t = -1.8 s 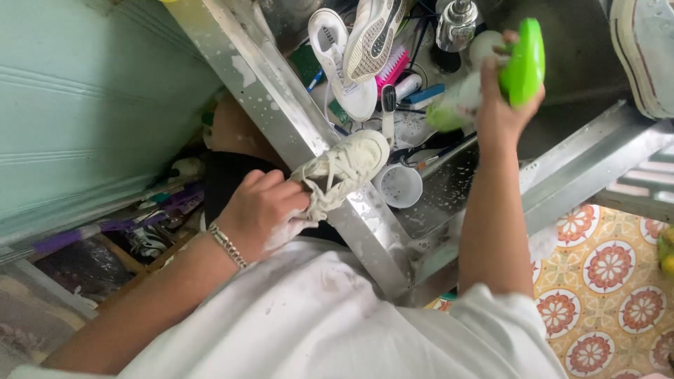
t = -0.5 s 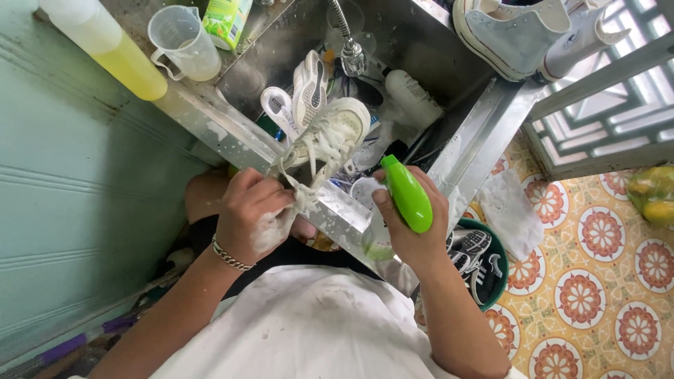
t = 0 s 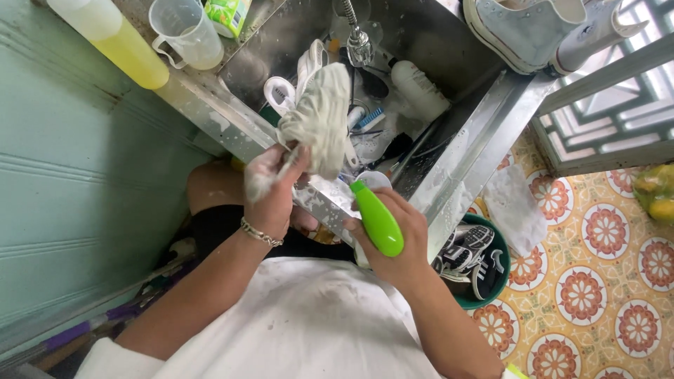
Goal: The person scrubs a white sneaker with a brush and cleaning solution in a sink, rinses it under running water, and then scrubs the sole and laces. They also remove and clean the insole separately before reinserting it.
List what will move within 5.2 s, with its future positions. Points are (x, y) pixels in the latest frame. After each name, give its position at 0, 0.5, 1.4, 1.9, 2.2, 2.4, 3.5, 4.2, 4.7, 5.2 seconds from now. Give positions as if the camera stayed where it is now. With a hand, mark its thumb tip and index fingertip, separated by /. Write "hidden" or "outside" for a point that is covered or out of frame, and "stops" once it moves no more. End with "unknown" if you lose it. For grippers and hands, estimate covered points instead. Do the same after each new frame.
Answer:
white lace-up sneaker: (318, 121) (336, 133) (323, 109) (309, 122) (312, 142) (313, 142) (295, 167) (296, 170) (314, 180) (315, 180)
spray bottle with green trigger head: (374, 223) (369, 228) (359, 219) (393, 211) (361, 219) (353, 217) (380, 89) stops
white scrub brush with dark grip: (348, 147) (348, 147) (348, 147) (348, 147) (348, 147) (348, 147) (356, 138) (377, 124) (416, 160) (536, 270)
left hand: (310, 137)/(306, 160) (314, 133)/(324, 143) (282, 114)/(312, 103) (313, 170)/(316, 163) (303, 185)/(304, 195) (306, 186)/(304, 198) (261, 178)/(256, 175) (279, 176)/(281, 182) (304, 170)/(300, 179) (289, 158)/(312, 163)
right hand: (342, 216)/(354, 210) (339, 221)/(357, 215) (329, 216)/(349, 203) (364, 198)/(367, 190) (332, 209)/(344, 203) (320, 207)/(341, 208) (343, 152)/(359, 140) (357, 149)/(364, 149) (498, 286)/(488, 315) (563, 236)/(511, 293)

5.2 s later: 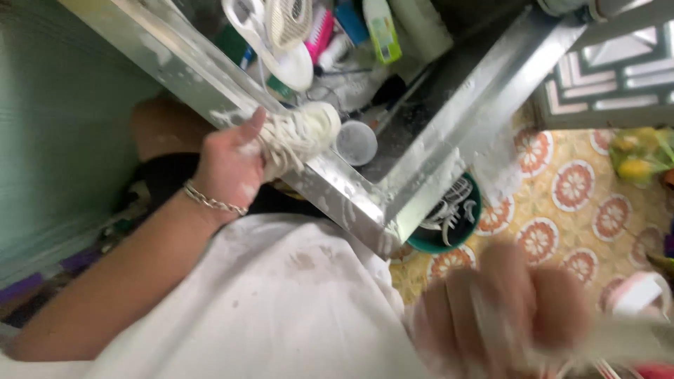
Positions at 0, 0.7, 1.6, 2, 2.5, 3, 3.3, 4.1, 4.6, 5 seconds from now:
white lace-up sneaker: (295, 139) (321, 125) (325, 126) (319, 131) (319, 129) (321, 128) (318, 127) (322, 126) (320, 125) (317, 123)
white scrub brush with dark grip: (590, 339) (332, 146) (323, 163) (370, 124) (337, 147) (323, 159) (316, 190) (330, 153) (367, 140) (330, 175)
left hand: (261, 111)/(291, 114) (263, 96)/(315, 96) (251, 111)/(299, 91) (225, 113)/(270, 85) (229, 106)/(281, 80) (230, 110)/(232, 95) (234, 116)/(246, 95) (237, 107)/(249, 88) (243, 103)/(287, 85) (214, 86)/(292, 84)
right hand: (625, 286)/(541, 346) (325, 166)/(326, 151) (312, 175)/(319, 166) (357, 133)/(366, 129) (324, 150)/(329, 149) (307, 164)/(318, 156) (311, 195)/(317, 192) (323, 165)/(332, 167) (361, 147)/(361, 146) (319, 177)/(324, 179)

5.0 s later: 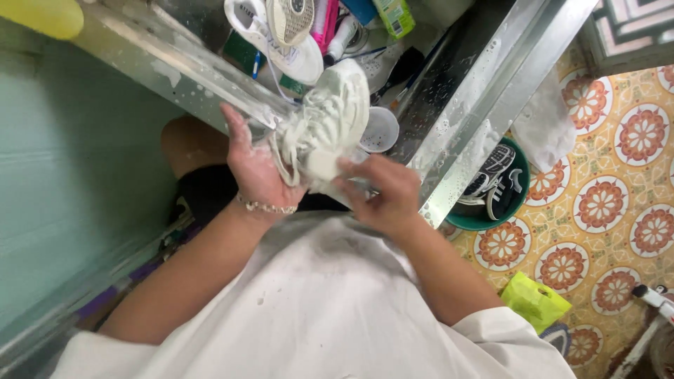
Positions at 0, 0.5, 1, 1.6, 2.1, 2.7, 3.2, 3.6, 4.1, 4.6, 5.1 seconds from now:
white lace-up sneaker: (326, 121) (336, 122) (355, 128) (338, 137) (339, 136) (336, 138) (342, 137) (339, 130) (346, 138) (350, 132) (339, 126)
white scrub brush with dark grip: (343, 175) (357, 156) (418, 122) (406, 135) (387, 134) (368, 143) (368, 167) (377, 163) (377, 175) (357, 173) (363, 148)
left hand: (219, 104)/(297, 85) (241, 126)/(292, 95) (343, 178)/(373, 144) (372, 212)/(356, 188) (380, 213)/(362, 184) (375, 214)/(362, 185) (378, 218)/(364, 187) (354, 216)/(363, 167) (360, 224)/(379, 157) (300, 138)/(331, 114) (253, 112)/(335, 100)
right hand: (335, 176)/(342, 177) (355, 162)/(360, 160) (404, 128)/(415, 124) (391, 140)/(396, 136) (389, 140)/(390, 133) (369, 149)/(365, 139) (368, 166)/(368, 170) (376, 159)/(376, 166) (366, 175)/(375, 175) (347, 173)/(355, 169) (356, 156)/(361, 158)

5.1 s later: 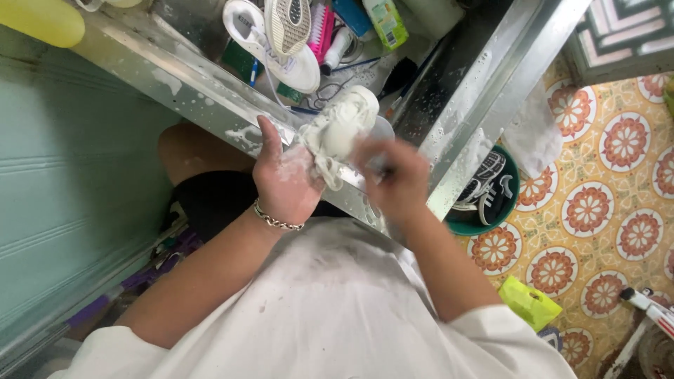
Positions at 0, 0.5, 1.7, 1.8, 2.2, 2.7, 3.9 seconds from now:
white lace-up sneaker: (337, 132) (333, 131) (285, 126) (293, 125) (335, 123) stops
white scrub brush with dark grip: (360, 153) (388, 133) (368, 135) (382, 123) (374, 158) (398, 146) (358, 181)
left hand: (254, 119)/(332, 107) (265, 118)/(323, 100) (305, 178)/(279, 169) (308, 176)/(284, 172) (356, 172)/(341, 163) (371, 186)/(350, 143) (364, 182)/(348, 140)
right hand: (354, 161)/(359, 163) (376, 137)/(382, 140) (374, 143)/(378, 140) (391, 140)/(387, 121) (359, 164)/(374, 156) (386, 153)/(394, 145) (353, 185)/(362, 191)

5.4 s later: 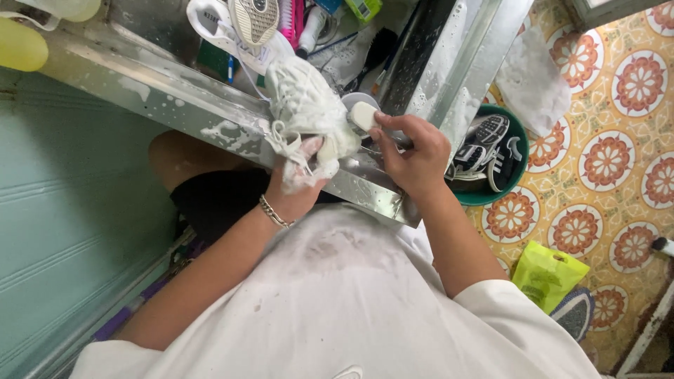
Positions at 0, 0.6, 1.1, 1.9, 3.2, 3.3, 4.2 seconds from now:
white lace-up sneaker: (310, 111) (316, 113) (326, 114) (331, 117) (338, 121) (341, 141) (350, 150)
white scrub brush with dark grip: (381, 126) (393, 128) (402, 127) (384, 119) (367, 141) (386, 120) (402, 112)
left hand: (338, 149)/(306, 127) (331, 144)/(310, 112) (330, 146)/(315, 104) (311, 148)/(306, 112) (342, 140)/(344, 109) (345, 150)/(341, 115) (350, 164)/(350, 117)
right hand: (376, 128)/(379, 126) (387, 129)/(388, 126) (391, 129)/(392, 123) (371, 125)/(374, 113) (359, 143)/(363, 135) (374, 126)/(382, 121) (399, 113)/(398, 125)

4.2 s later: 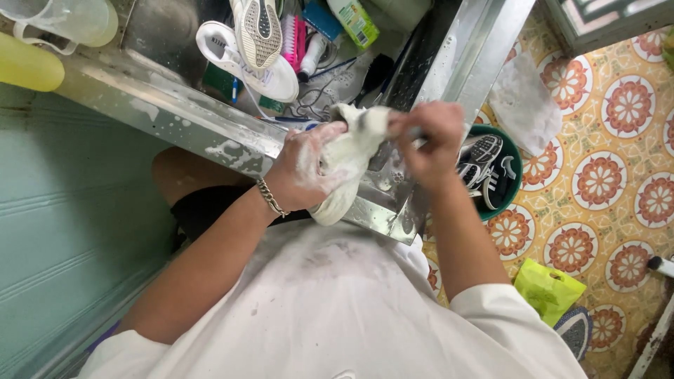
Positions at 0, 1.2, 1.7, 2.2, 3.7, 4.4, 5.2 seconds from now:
white lace-up sneaker: (345, 163) (338, 180) (337, 176) (347, 174) (308, 109) (272, 99) (310, 54)
white scrub brush with dark grip: (395, 128) (372, 170) (377, 166) (413, 127) (356, 125) (348, 99) (369, 111)
left hand: (346, 176)/(346, 132) (361, 185)/(363, 160) (357, 179)/(355, 153) (345, 190)/(354, 151) (330, 184)/(327, 175) (256, 108)/(277, 96) (289, 78)/(296, 70)
right hand: (392, 129)/(391, 140) (376, 145)/(396, 165) (386, 144)/(396, 159) (422, 110)/(434, 132) (321, 170)/(337, 132) (350, 124)/(359, 81) (369, 118)/(367, 108)

